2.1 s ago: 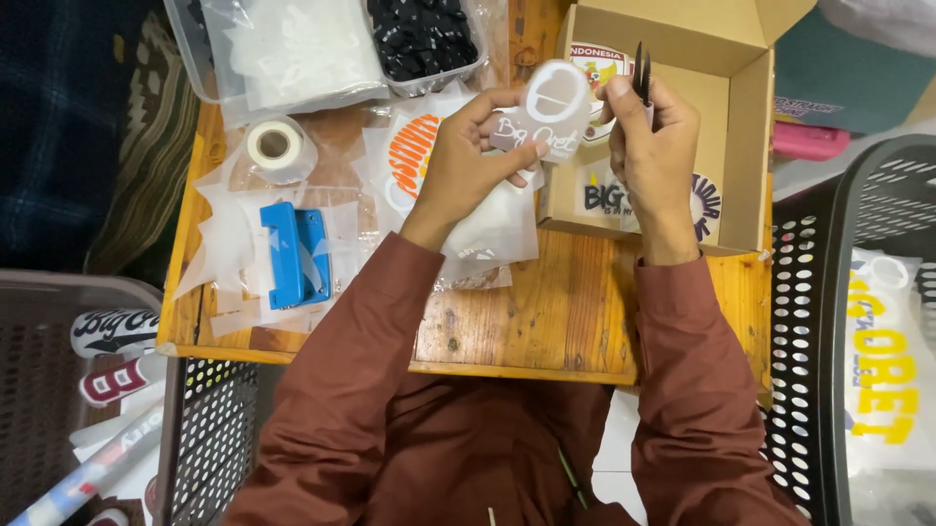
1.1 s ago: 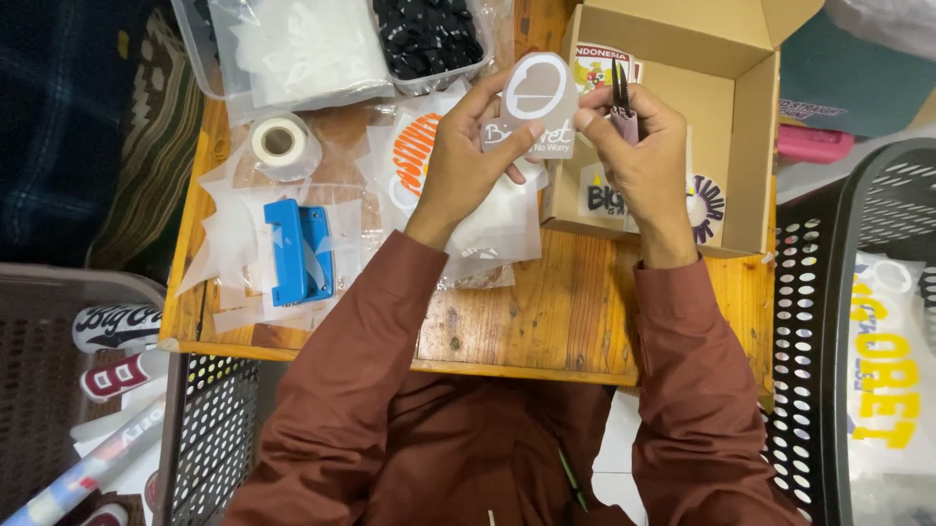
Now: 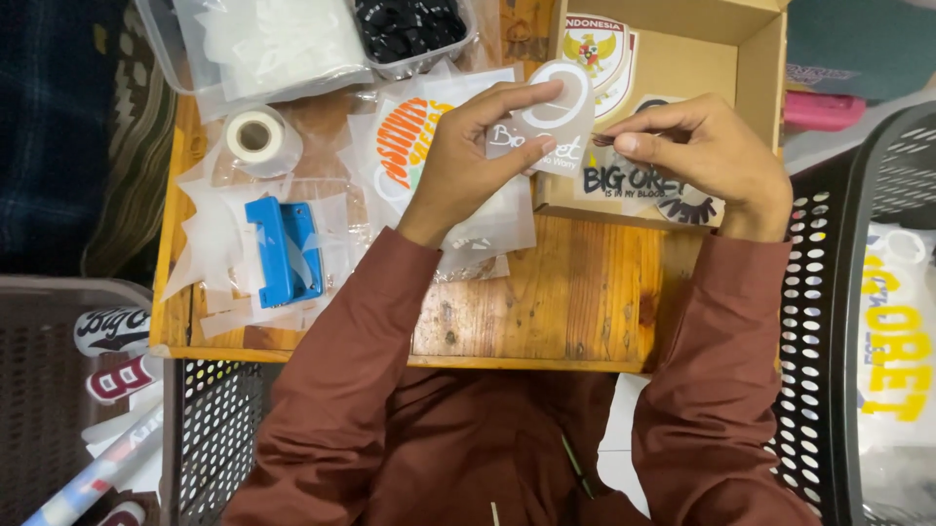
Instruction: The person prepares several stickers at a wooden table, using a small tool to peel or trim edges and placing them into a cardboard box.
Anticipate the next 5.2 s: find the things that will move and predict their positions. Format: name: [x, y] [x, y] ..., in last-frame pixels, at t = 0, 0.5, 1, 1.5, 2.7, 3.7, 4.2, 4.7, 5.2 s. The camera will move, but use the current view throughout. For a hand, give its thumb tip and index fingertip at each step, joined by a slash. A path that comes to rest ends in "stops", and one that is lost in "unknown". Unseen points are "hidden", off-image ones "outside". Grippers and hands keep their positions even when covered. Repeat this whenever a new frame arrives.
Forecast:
clear sticker with white Big Oret logo: [550, 121] [557, 128] [558, 130] [558, 129] [541, 115] [523, 108] [525, 113] [529, 126] [531, 130]
pink thread snips with black blades: [611, 139] [604, 146] [603, 147] [603, 146] [610, 119] [589, 121] [591, 135] [578, 140] [572, 132]
left hand: [554, 142]/[559, 88] [560, 151]/[563, 94] [561, 154]/[564, 98] [562, 156]/[565, 97] [542, 126]/[540, 83] [525, 110]/[505, 51] [529, 115]/[511, 54] [539, 129]/[519, 73] [545, 131]/[525, 69]
right hand: [615, 146]/[600, 135] [614, 143]/[599, 145] [611, 147]/[598, 145] [612, 143]/[598, 148] [627, 121]/[603, 125] [594, 103]/[565, 104] [584, 111]/[555, 125] [565, 109]/[549, 115] [570, 104]/[556, 114]

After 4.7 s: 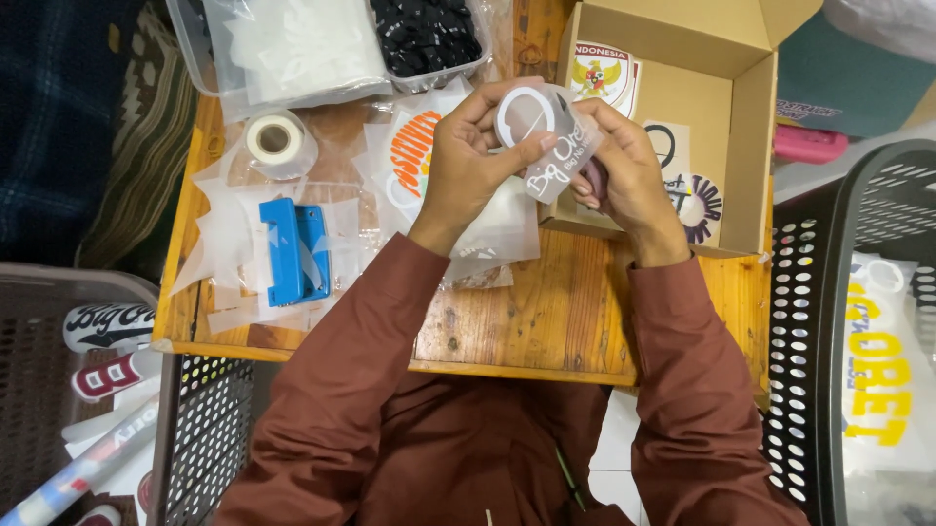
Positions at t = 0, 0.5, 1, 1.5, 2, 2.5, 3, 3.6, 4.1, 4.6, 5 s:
clear sticker with white Big Oret logo: [544, 140] [546, 145] [547, 145] [551, 137] [552, 139] [551, 140] [550, 143] [555, 153] stops
pink thread snips with black blades: [588, 156] [584, 149] [582, 146] [583, 131] [582, 132] [581, 132] [582, 129] [583, 126] stops
left hand: [554, 143]/[537, 91] [559, 146]/[543, 88] [560, 147]/[541, 84] [551, 134]/[544, 109] [546, 125]/[546, 130] [544, 126]/[545, 128] [548, 132]/[545, 135] [552, 139]/[549, 145] [555, 145]/[551, 154] stops
right hand: [578, 127]/[562, 131] [584, 122]/[569, 131] [584, 122]/[571, 128] [581, 119]/[572, 128] [578, 117]/[569, 127] [578, 118]/[570, 129] [585, 117]/[575, 131] [592, 123]/[577, 130] [597, 126]/[582, 128] [596, 130]/[580, 130] [597, 126]/[580, 122]

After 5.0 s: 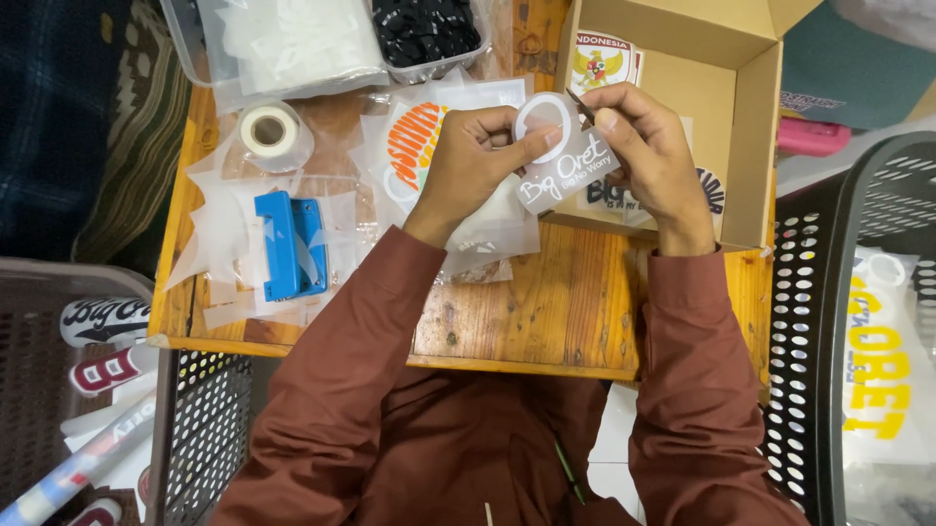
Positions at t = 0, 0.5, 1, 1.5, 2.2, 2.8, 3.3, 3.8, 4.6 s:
clear sticker with white Big Oret logo: [556, 150] [562, 162] [563, 161] [560, 162] [569, 158] [576, 155] [552, 155] [554, 169] [539, 135]
pink thread snips with black blades: [589, 115] [584, 123] [584, 123] [595, 118] [513, 140] [353, 250] [642, 50] [613, 116] [589, 133]
left hand: [558, 139]/[554, 141] [561, 150]/[555, 153] [561, 149]/[554, 155] [561, 151]/[557, 151] [561, 150]/[517, 167] [571, 144]/[563, 145] [555, 147]/[556, 143] [568, 160]/[565, 151] [536, 112]/[529, 121]
right hand: [599, 117]/[581, 112] [596, 118]/[576, 110] [595, 119]/[572, 111] [604, 117]/[580, 111] [488, 153]/[469, 135] [362, 272]/[290, 194] [606, 51]/[608, 34] [582, 127]/[583, 120] [604, 117]/[565, 105]

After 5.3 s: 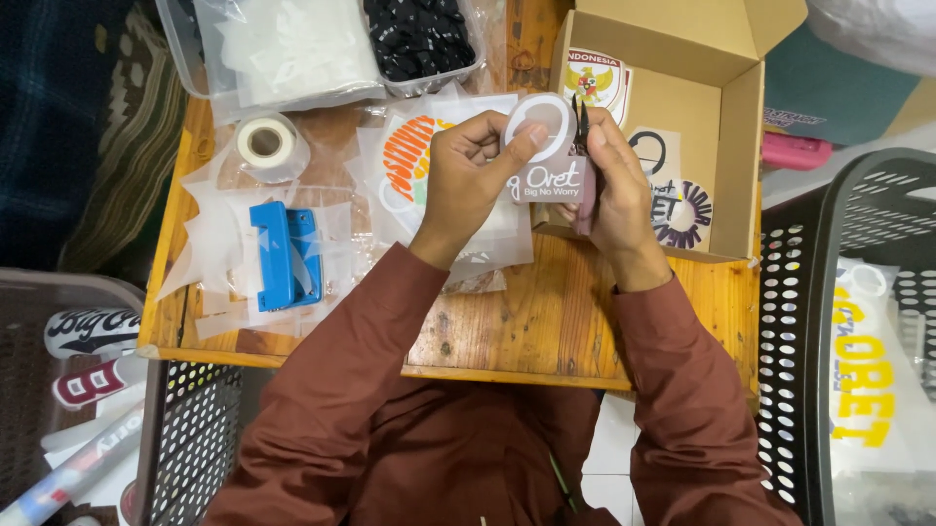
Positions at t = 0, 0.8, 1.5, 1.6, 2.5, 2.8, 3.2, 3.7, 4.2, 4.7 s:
clear sticker with white Big Oret logo: [541, 153] [544, 159] [543, 160] [543, 160] [542, 165] [544, 170] [545, 182] [551, 186] [540, 183] [541, 185]
left hand: [535, 129]/[531, 143] [537, 136]/[531, 146] [536, 138]/[531, 147] [536, 138]/[531, 147] [539, 141]/[531, 151] [546, 149]/[537, 159] [553, 160]/[543, 168] [560, 155]/[561, 162] [554, 151]/[557, 149] [554, 153]/[554, 155]
right hand: [597, 134]/[554, 126] [597, 135]/[566, 126] [598, 136]/[568, 134] [597, 136]/[568, 134] [605, 134]/[574, 132] [596, 139]/[566, 135] [604, 141]/[576, 144] [606, 143]/[573, 146] stops

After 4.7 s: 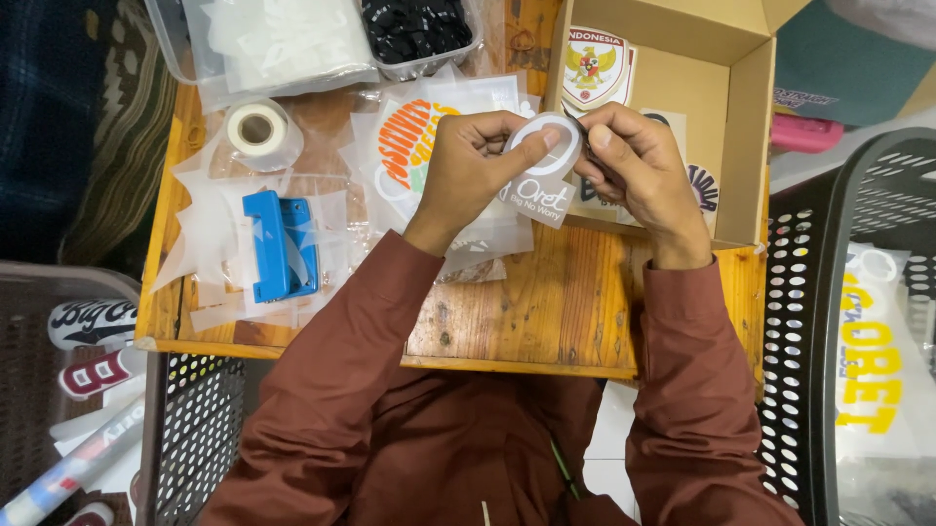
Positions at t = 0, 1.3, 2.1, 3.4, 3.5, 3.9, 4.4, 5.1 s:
clear sticker with white Big Oret logo: [540, 169] [540, 170] [539, 171] [569, 120] [565, 108] [579, 106] [708, 76] [647, 129]
pink thread snips with black blades: [589, 143] [590, 138] [589, 140] [646, 101] [674, 89] [651, 110] [785, 72] [675, 124]
left hand: [553, 135]/[553, 138] [556, 138]/[554, 143] [553, 138]/[554, 141] [541, 119]/[540, 103] [534, 113]/[530, 99] [552, 123]/[545, 107] [571, 162]/[575, 159] [568, 163]/[569, 160]
right hand: [597, 125]/[567, 130] [599, 126]/[573, 131] [595, 131]/[570, 130] [610, 104]/[614, 112] [646, 86]/[639, 101] [602, 123]/[623, 113] [732, 81]/[751, 77] [658, 152]/[682, 137]

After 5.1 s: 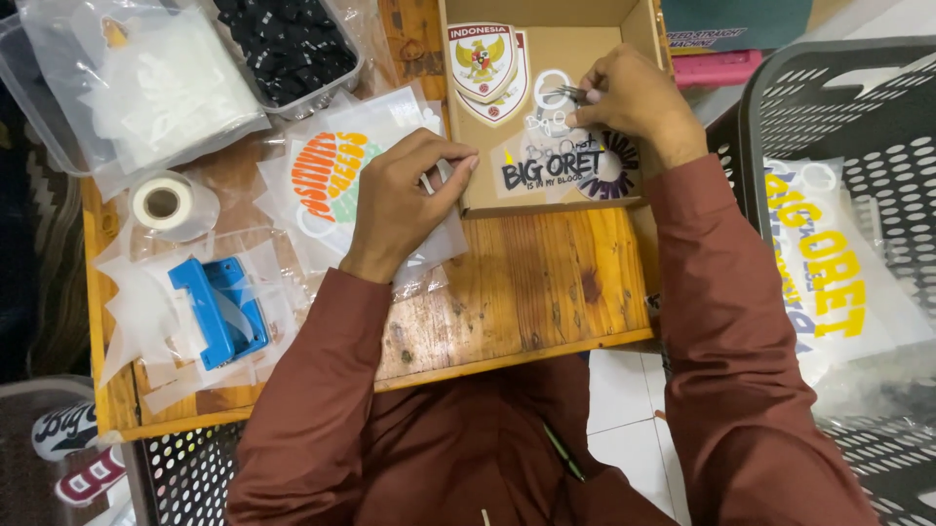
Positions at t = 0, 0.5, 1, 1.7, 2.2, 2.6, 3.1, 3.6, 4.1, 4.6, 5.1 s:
clear sticker with white Big Oret logo: [553, 107] [557, 104] [608, 30] [598, 47] [588, 72] [594, 62] stops
pink thread snips with black blades: [579, 95] [592, 87] [667, 27] [620, 42] [598, 83] [597, 73] [589, 91] [569, 139] [584, 135] [566, 145] [565, 130]
clear sticker with black Big Oret logo: [559, 130] [557, 124] [583, 72] [586, 84] [580, 86] [583, 71] stops
BIG ORET IS IN MY BLOOD sticker: [550, 171] [550, 171] [550, 171] [550, 171] [550, 171] [550, 171] [550, 171] [555, 158] [542, 162] [526, 183] [518, 166]
left hand: [471, 162]/[471, 158] [465, 163]/[467, 160] [494, 195]/[485, 192] [495, 199]/[473, 207] [496, 199]/[473, 207] [498, 199]/[474, 208] [498, 199]/[474, 207] [497, 198]/[473, 207] [496, 197]/[474, 206] [463, 158]/[447, 166] [385, 194]/[344, 116]
right hand: [571, 126]/[589, 106] [571, 127]/[587, 86] [624, 51]/[656, 30] [616, 57]/[631, 38] [599, 109]/[600, 80] [601, 88]/[601, 67] [580, 117]/[588, 99] [566, 158]/[571, 140] [581, 163]/[579, 134] [555, 172]/[556, 153] [546, 154]/[555, 134]

